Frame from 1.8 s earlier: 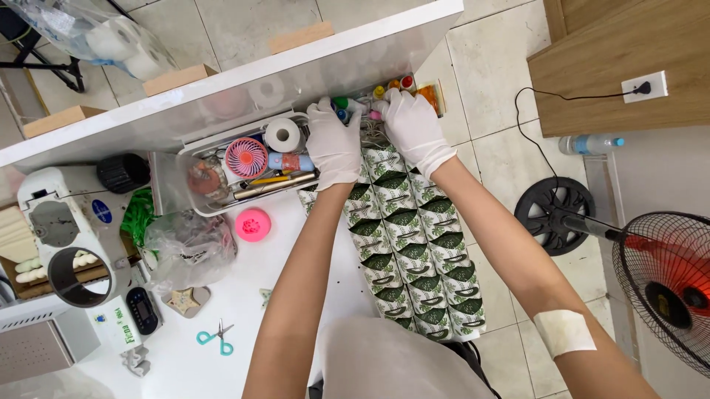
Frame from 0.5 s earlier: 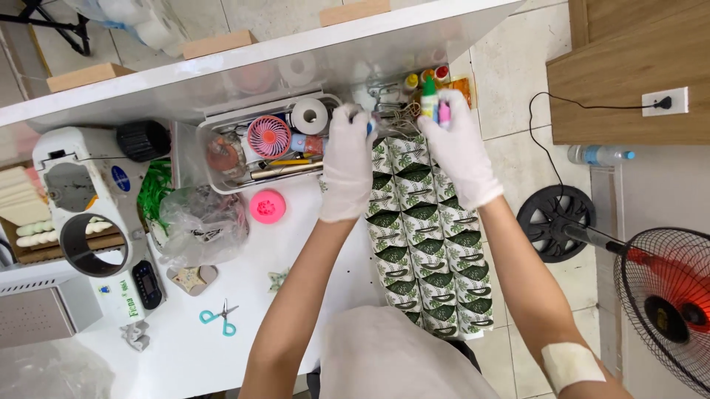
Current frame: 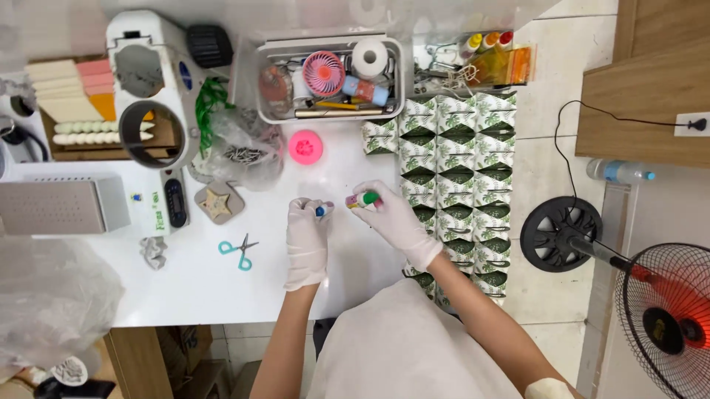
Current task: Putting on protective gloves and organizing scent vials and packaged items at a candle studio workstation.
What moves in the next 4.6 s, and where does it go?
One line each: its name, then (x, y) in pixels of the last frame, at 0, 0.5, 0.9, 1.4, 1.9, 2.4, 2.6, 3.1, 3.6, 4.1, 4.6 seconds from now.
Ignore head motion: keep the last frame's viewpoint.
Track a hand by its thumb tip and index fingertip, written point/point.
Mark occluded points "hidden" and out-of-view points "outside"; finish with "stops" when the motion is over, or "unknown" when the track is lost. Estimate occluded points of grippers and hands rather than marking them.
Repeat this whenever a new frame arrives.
purple-capped dye bottle: (319, 212) (309, 207) (301, 204) stops
green-capped dye bottle: (368, 198) (334, 201) (327, 203) stops
pink-capped dye bottle: (359, 204) (363, 207) (365, 209) (346, 205) stops
left hand: (324, 213)/(320, 204) (314, 214)/(311, 203) (301, 224)/(290, 195) (301, 231)/(282, 209) (306, 231)/(295, 221) (309, 232)/(301, 233) (305, 233)/(305, 234) (296, 252)/(285, 237) (298, 263)/(286, 247) stops
right hand: (355, 208)/(358, 190) (328, 213)/(331, 194) (358, 224)/(353, 202) (334, 216)/(332, 210) (302, 229)/(300, 197) (308, 233)/(306, 201) (325, 228)/(324, 197) (473, 68)/(471, 50) (433, 43)/(436, 40) (452, 67)/(444, 63) (445, 74)/(422, 59)

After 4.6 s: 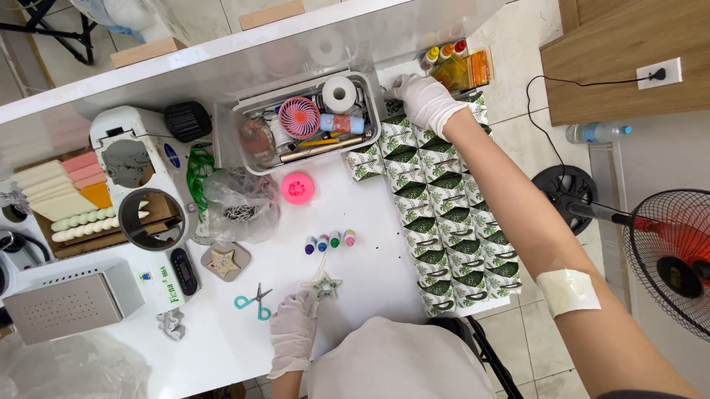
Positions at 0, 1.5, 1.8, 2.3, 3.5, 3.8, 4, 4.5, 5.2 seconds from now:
blue-capped dye bottle: (323, 244) (387, 171) (388, 99) (386, 79) (393, 83) stops
green-capped dye bottle: (335, 239) (394, 160) (401, 92) hidden (406, 79) stops
short white wick piece: (322, 266) (322, 266) (322, 266) (322, 266) (322, 266) (322, 266) (322, 266) (322, 266) (305, 291)
left hand: (316, 305)/(303, 294) (378, 172)/(380, 164) (377, 96)/(375, 94) (375, 81)/(372, 75) (386, 90)/(381, 86) (396, 114)/(390, 92) (412, 149)/(408, 129) (322, 298)/(314, 284) (295, 345)/(283, 335)
right hand: (412, 101)/(388, 92) (393, 168)/(384, 154) (404, 100)/(394, 84) (404, 76)/(396, 65) (409, 77)/(430, 76) (425, 77)/(429, 68) (459, 68)/(464, 55) (425, 111)/(417, 103) (322, 274)/(322, 271)

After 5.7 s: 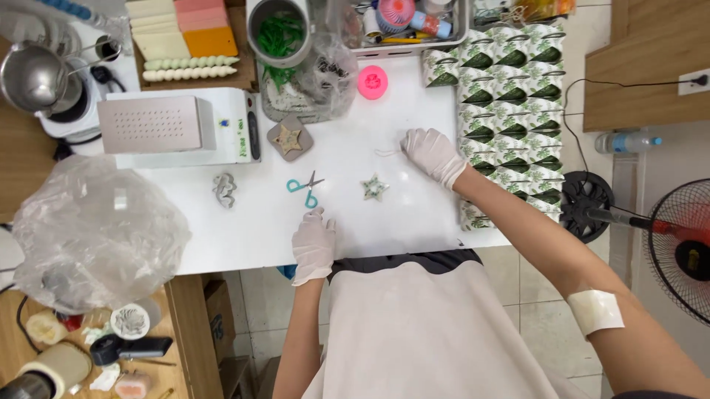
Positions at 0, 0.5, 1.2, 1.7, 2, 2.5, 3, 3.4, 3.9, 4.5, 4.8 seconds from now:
small clear bag of metal pieces: (326, 73) (326, 73) (326, 73) (326, 73) (326, 73) (326, 73) (326, 73) (326, 73) (326, 73) (341, 97) (363, 151)
left hand: (331, 220)/(319, 209) (354, 238)/(342, 228) (361, 259)/(351, 254) (461, 266)/(435, 240) (408, 283)/(394, 280) (395, 280)/(395, 271) (407, 263)/(407, 262) (359, 247)/(354, 250) (351, 250)/(348, 252) (343, 251)/(338, 255) (345, 248)/(305, 214)
right hand: (413, 145)/(414, 143) (539, 2)/(551, 4) (533, 24)/(537, 6) (461, 120)/(450, 93) (443, 144)/(439, 125) (468, 191)/(468, 168) (426, 153)/(413, 141) (457, 131)/(449, 141) (365, 144)/(406, 94) (356, 126)/(358, 117) (372, 139)/(377, 128)

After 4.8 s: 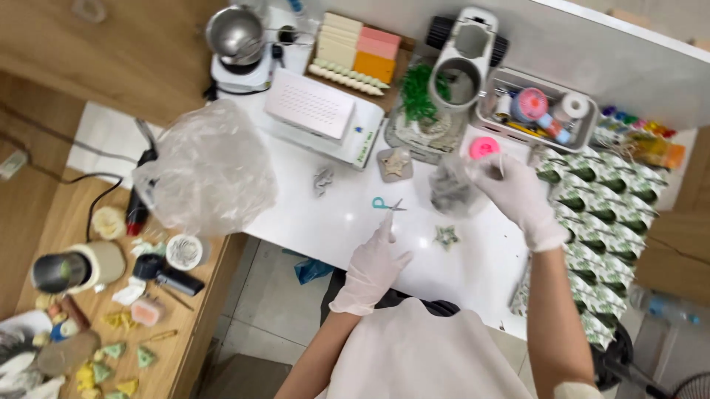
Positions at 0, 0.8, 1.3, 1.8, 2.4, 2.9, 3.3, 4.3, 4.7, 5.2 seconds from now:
small clear bag of metal pieces: (456, 186) (137, 215) (82, 138) (53, 148) stops
left hand: (409, 257)/(389, 214) (99, 224)/(120, 224) (57, 133)/(55, 145) (103, 211)/(96, 203) outside outside outside outside outside outside
right hand: (470, 179)/(475, 174) (367, 220)/(363, 197) (390, 232)/(389, 213) (389, 260)/(389, 241) (303, 272)/(296, 264) (255, 342)/(247, 334) outside outside outside outside

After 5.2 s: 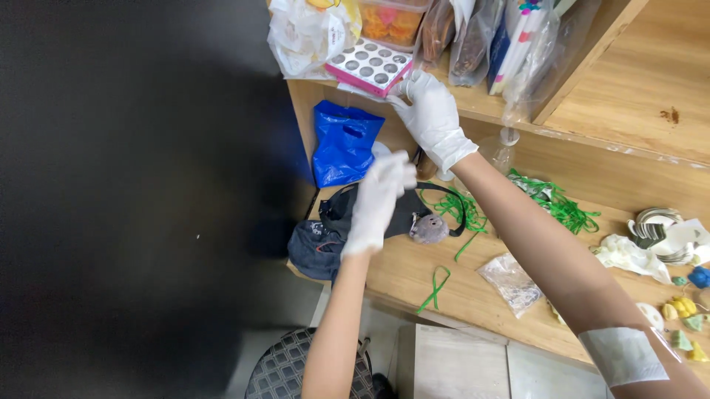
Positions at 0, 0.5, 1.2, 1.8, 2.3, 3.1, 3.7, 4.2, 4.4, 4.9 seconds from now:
printed clear plastic pouch: (362, 93) (363, 107) (366, 99) (344, 129) (406, 311) (635, 352) outside outside outside outside
left hand: (399, 169)/(407, 158) (372, 110)/(379, 111) (370, 94)/(375, 99) (348, 149)/(346, 138) (405, 351)/(401, 325) (612, 372)/(608, 372) outside outside outside outside
right hand: (391, 102)/(397, 96) (390, 107)/(395, 105) (386, 94)/(379, 75) (367, 108)/(360, 100) unknown

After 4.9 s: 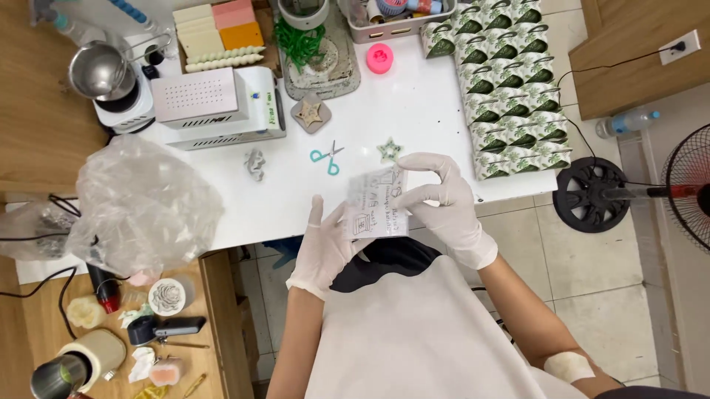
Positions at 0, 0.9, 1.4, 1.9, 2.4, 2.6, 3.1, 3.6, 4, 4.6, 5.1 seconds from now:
printed clear plastic pouch: (378, 204) (366, 164) (349, 149) (343, 147) (351, 157) (355, 166) (366, 162) (377, 172) (371, 167) (370, 165) (366, 156)
green and white wax star: (389, 150) (389, 150) (389, 150) (389, 150) (389, 150) (389, 150) (389, 150) (389, 150) (384, 143) (376, 157) (380, 142)
left hand: (315, 196)/(364, 197) (370, 172)/(368, 160) (335, 156)/(323, 148) (345, 145)/(324, 128) (351, 159)/(339, 143) (347, 167)/(337, 135) (368, 169)/(349, 150) (370, 158)/(375, 156) (359, 156)/(361, 138) (367, 172)/(351, 146) (361, 144)/(354, 151)
right hand: (409, 207)/(398, 202) (382, 159)/(385, 147) (390, 136)/(385, 139) (354, 151)/(354, 143) (361, 168)/(357, 152) (363, 159)/(362, 141) (363, 158)/(368, 150) (372, 161)/(372, 152) (371, 159)/(372, 154) (372, 158)/(374, 155) (375, 141)/(376, 138)

